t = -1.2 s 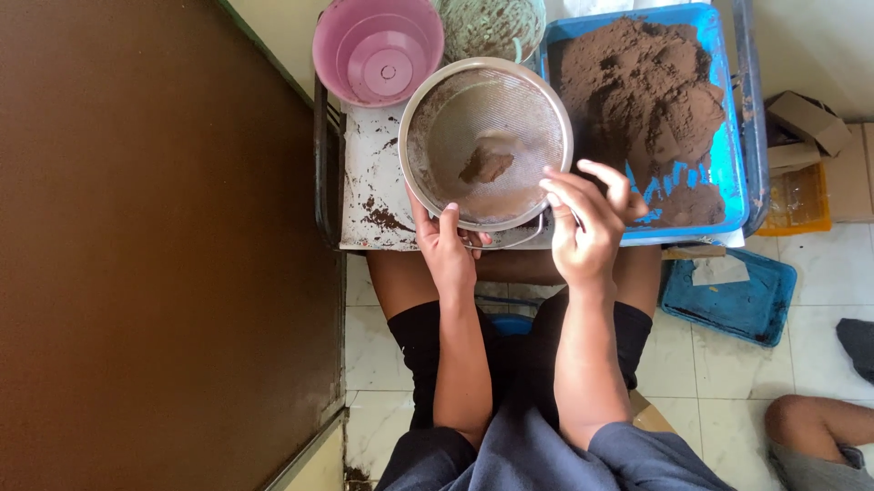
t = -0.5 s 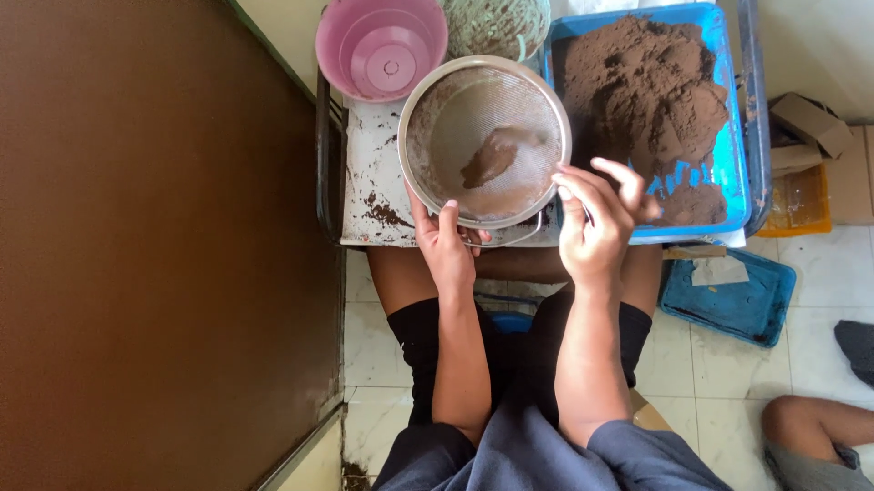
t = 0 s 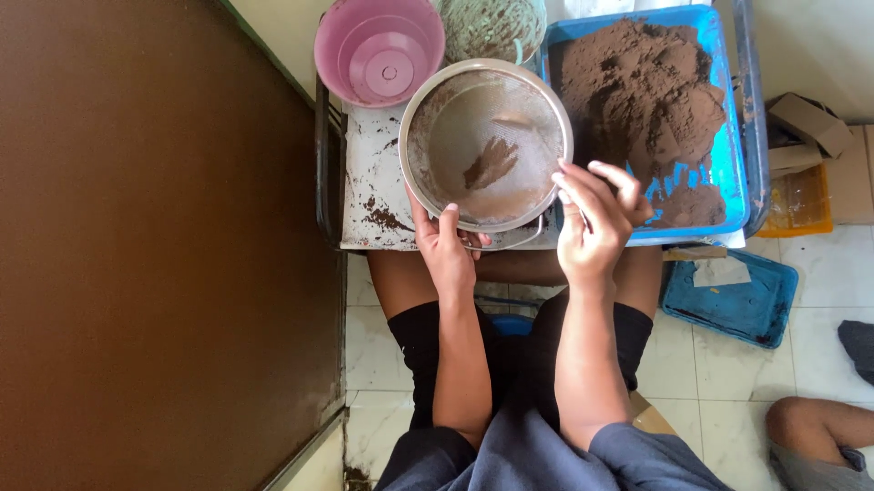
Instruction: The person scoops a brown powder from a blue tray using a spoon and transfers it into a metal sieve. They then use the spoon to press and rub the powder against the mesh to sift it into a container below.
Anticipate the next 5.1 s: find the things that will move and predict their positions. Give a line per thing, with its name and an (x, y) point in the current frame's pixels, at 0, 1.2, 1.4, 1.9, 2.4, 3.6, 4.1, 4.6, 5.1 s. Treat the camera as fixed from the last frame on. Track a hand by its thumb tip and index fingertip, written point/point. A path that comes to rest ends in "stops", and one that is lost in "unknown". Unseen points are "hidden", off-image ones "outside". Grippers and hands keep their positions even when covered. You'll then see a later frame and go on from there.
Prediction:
metal spoon: (542, 143) (545, 149) (528, 161) (524, 164) (540, 154) (514, 176) (524, 129) (521, 132) (543, 125)
right hand: (559, 183)/(548, 175) (563, 188)/(552, 178) (550, 189)/(541, 182) (548, 190)/(538, 182) (559, 186)/(549, 176) (535, 199)/(522, 194) (547, 160)/(534, 155) (542, 155)/(532, 155) (567, 161)/(556, 151)

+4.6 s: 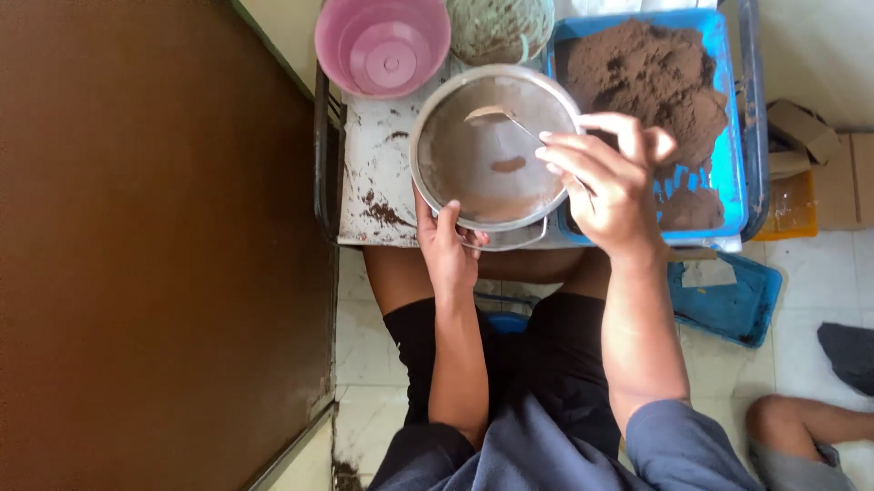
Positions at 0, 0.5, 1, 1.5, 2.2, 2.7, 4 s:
metal spoon: (526, 130) (549, 123) (537, 130) (535, 138) (529, 142) (530, 135) (550, 143)
right hand: (546, 153)/(536, 153) (572, 160)/(562, 150) (550, 174)/(542, 162) (556, 183)/(543, 169) (546, 187)/(537, 173) (545, 181)/(538, 167) (577, 185)/(567, 182)

